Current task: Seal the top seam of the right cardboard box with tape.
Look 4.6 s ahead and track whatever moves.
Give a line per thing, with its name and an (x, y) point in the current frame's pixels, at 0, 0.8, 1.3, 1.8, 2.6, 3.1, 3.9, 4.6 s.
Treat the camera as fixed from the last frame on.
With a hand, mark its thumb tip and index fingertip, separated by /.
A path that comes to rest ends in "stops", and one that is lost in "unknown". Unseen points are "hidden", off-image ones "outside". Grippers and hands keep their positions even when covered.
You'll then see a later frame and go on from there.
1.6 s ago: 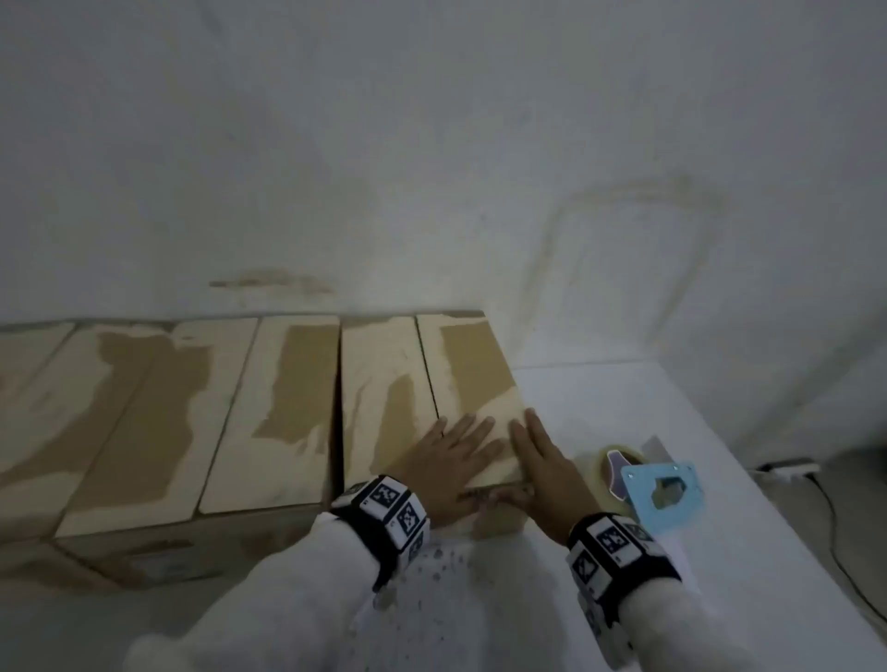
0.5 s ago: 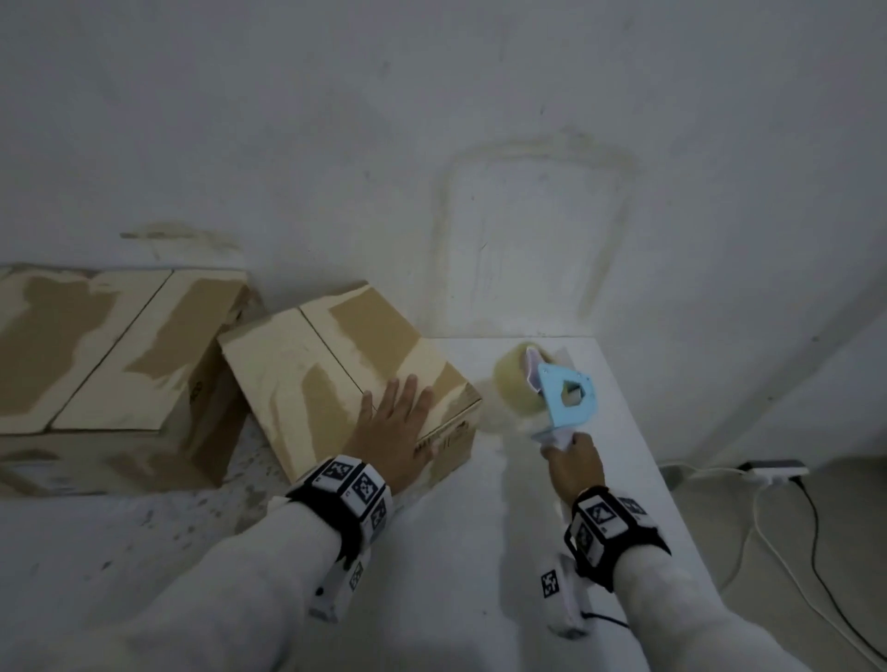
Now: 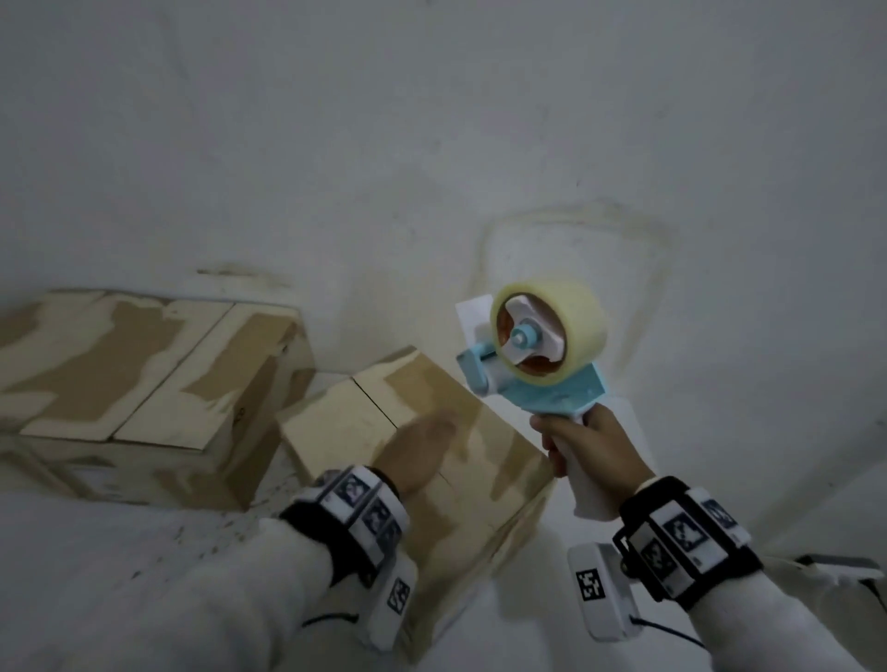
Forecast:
small cardboard box: (420, 478) (433, 490) stops
blue tape dispenser with tape roll: (541, 358) (406, 345) (405, 342) (386, 346) (405, 363) (406, 365) (401, 366) (373, 374)
left hand: (460, 413)/(456, 413) (375, 348)/(387, 368) (363, 364)/(372, 375) (357, 375)/(364, 377) (351, 370)/(342, 353) (353, 375)/(345, 383) (345, 392)/(337, 390) (356, 406)/(362, 387)
right hand: (533, 423)/(542, 427) (419, 423)/(425, 420) (418, 420)/(416, 413) (404, 420)/(404, 414) (424, 441)/(421, 436) (422, 438)/(423, 434) (418, 438)/(422, 439) (403, 428)/(410, 434)

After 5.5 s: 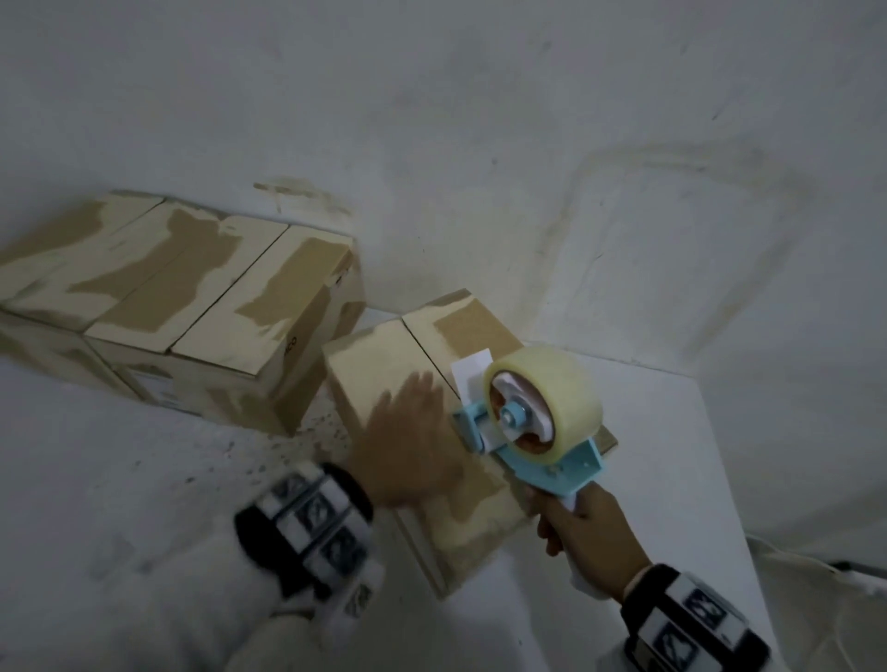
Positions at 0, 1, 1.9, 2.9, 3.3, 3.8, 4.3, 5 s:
small cardboard box: (450, 423) (425, 387) (450, 384) (478, 415) (526, 493) (401, 391) stops
blue tape dispenser with tape roll: (534, 423) (562, 445) (584, 497) (647, 449) (632, 398) (520, 375) (486, 407) (491, 444)
left hand: (476, 462)/(446, 377) (487, 476)/(503, 408) (506, 448)/(496, 395) (527, 478)/(493, 400) (446, 514)/(492, 441) (405, 329)/(453, 393) (406, 381)/(417, 408) (334, 347)/(333, 357)
right hand: (525, 485)/(537, 514) (562, 536)/(569, 528) (579, 592)/(592, 586) (626, 536)/(644, 536) (623, 501)/(645, 501) (514, 472)/(529, 467) (470, 492)/(490, 478) (469, 530)/(487, 528)

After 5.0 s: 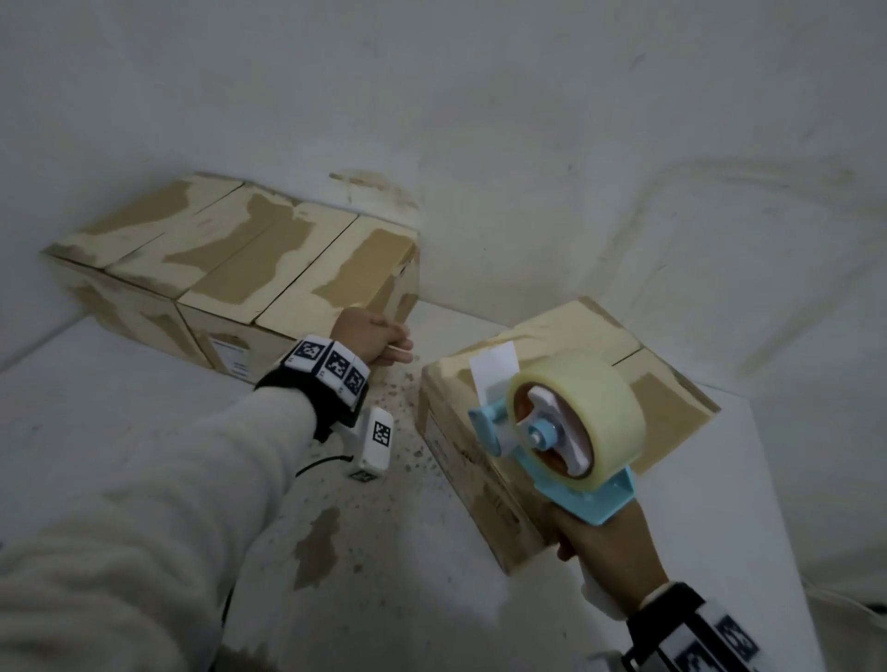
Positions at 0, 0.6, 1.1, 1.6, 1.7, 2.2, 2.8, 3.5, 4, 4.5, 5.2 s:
small cardboard box: (561, 388) (561, 388) (561, 388) (550, 362) (557, 362) (570, 389) (588, 411) (568, 394) (553, 380) (535, 386) (532, 423)
blue tape dispenser with tape roll: (565, 436) (571, 466) (552, 417) (543, 417) (554, 433) (596, 483) (653, 541) (668, 550) (620, 530) (692, 492) (747, 414)
left hand: (409, 333)/(406, 343) (428, 356)/(421, 369) (419, 327)/(408, 325) (477, 401)/(464, 340) (479, 405)/(459, 339) (506, 422)/(497, 358) (538, 470)/(509, 391) (547, 484)/(533, 421) (543, 485)/(533, 420) (525, 490)/(541, 424) (639, 325)/(624, 393)
right hand: (542, 515)/(558, 515) (533, 524)/(549, 523) (526, 475)/(541, 470) (535, 495)/(549, 494) (553, 521)/(567, 519) (597, 572)/(609, 570) (658, 639)/(682, 643) (678, 653)/(704, 660) (626, 623)/(642, 619) (671, 580)/(698, 585) (697, 499)/(723, 503)

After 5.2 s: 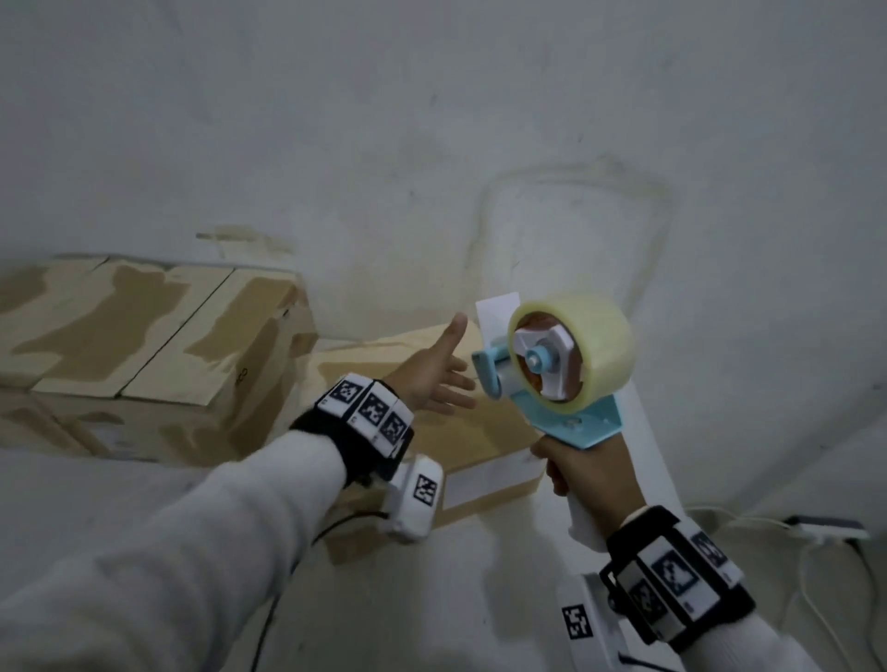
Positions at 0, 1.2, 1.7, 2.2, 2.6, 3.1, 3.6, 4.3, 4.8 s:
small cardboard box: (437, 430) (437, 430) (437, 430) (437, 430) (417, 441) (423, 438) (412, 415) (404, 407) (403, 402)
blue tape dispenser with tape roll: (561, 371) (588, 364) (574, 352) (560, 341) (553, 333) (601, 396) (617, 432) (637, 449) (615, 454)
left hand: (463, 316)/(479, 378) (486, 291)/(490, 291) (480, 315)/(477, 318) (477, 315)/(478, 316) (497, 352)/(492, 330) (512, 362)/(493, 327) (522, 454)/(538, 379) (533, 440)/(533, 379) (542, 424)/(539, 383)
right hand: (541, 454)/(555, 452) (547, 433)/(557, 439) unknown

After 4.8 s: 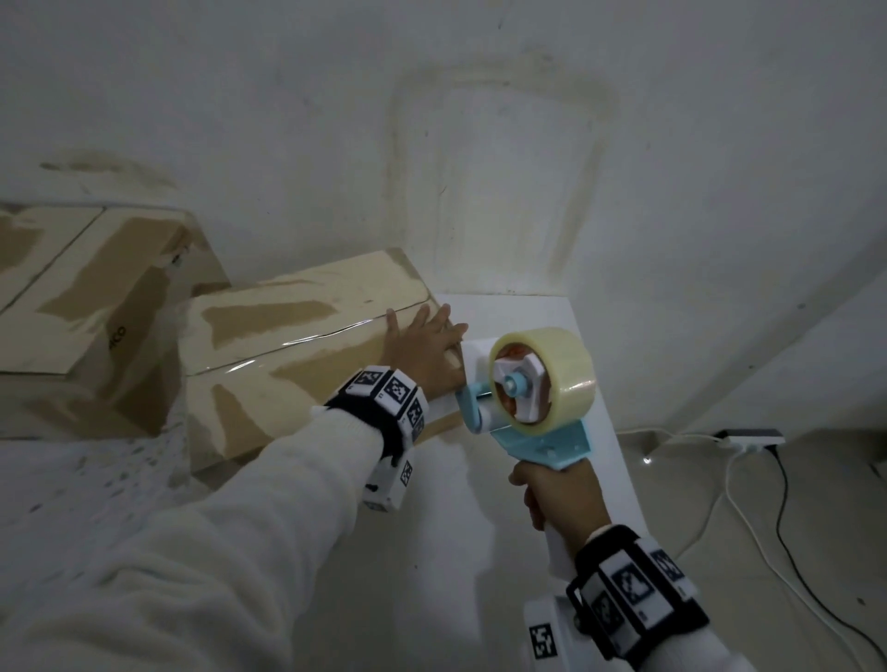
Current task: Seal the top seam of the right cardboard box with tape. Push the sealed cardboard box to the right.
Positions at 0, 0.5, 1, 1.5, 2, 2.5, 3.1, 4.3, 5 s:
small cardboard box: (319, 353) (317, 353) (320, 353) (342, 342) (345, 344) (347, 343) (349, 348) (358, 363) (358, 363)
blue tape dispenser with tape roll: (534, 395) (534, 393) (550, 424) (477, 539) (457, 524) (464, 519) stops
left hand: (469, 366)/(466, 323) (468, 369)/(467, 322) (480, 368)/(455, 310) (491, 383)/(479, 330) (484, 388)/(466, 322) (420, 378)/(396, 322) (264, 375)/(234, 345) (240, 328)/(238, 292) (243, 267)/(240, 252)
right hand: (516, 482)/(528, 484) (512, 476)/(534, 473) (544, 502)/(558, 508) (515, 539)/(500, 495) (518, 569)/(493, 495) (492, 496)/(471, 454) (435, 357)/(458, 325) (468, 337)/(452, 320) (453, 271)/(442, 266)

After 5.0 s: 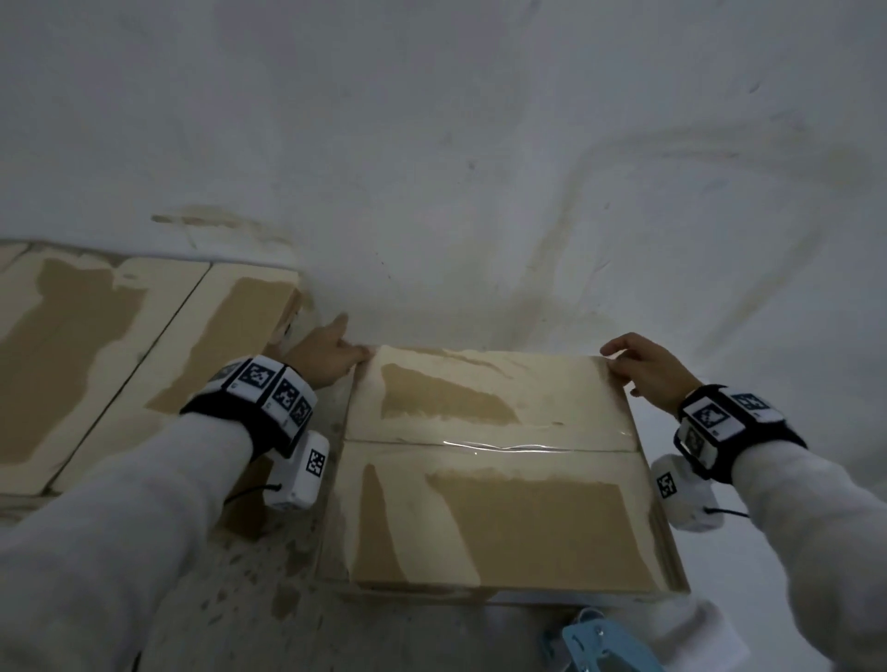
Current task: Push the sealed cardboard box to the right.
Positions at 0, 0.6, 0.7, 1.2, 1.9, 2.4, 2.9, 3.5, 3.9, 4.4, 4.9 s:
small cardboard box: (496, 471) (496, 473) (496, 472) (495, 471) (498, 482) (492, 457) (495, 431) (493, 429) (497, 437) stops
left hand: (369, 348)/(361, 325) (369, 347)/(378, 348) (369, 347)/(374, 353) (365, 374)/(367, 357) (379, 452)/(374, 403) (391, 429)/(382, 391) (375, 457)/(369, 412) (327, 467)/(350, 458) (326, 465)/(343, 481) (353, 455)/(348, 473) (351, 454)/(339, 444)
right hand: (612, 364)/(600, 359) (608, 365)/(588, 363) (606, 365)/(592, 362) (608, 388)/(604, 366) (636, 481)/(617, 448) (633, 463)/(617, 441) (629, 516)/(626, 429) (652, 525)/(644, 507) (660, 518)/(663, 526) (663, 524)/(651, 527) (674, 523)/(648, 518)

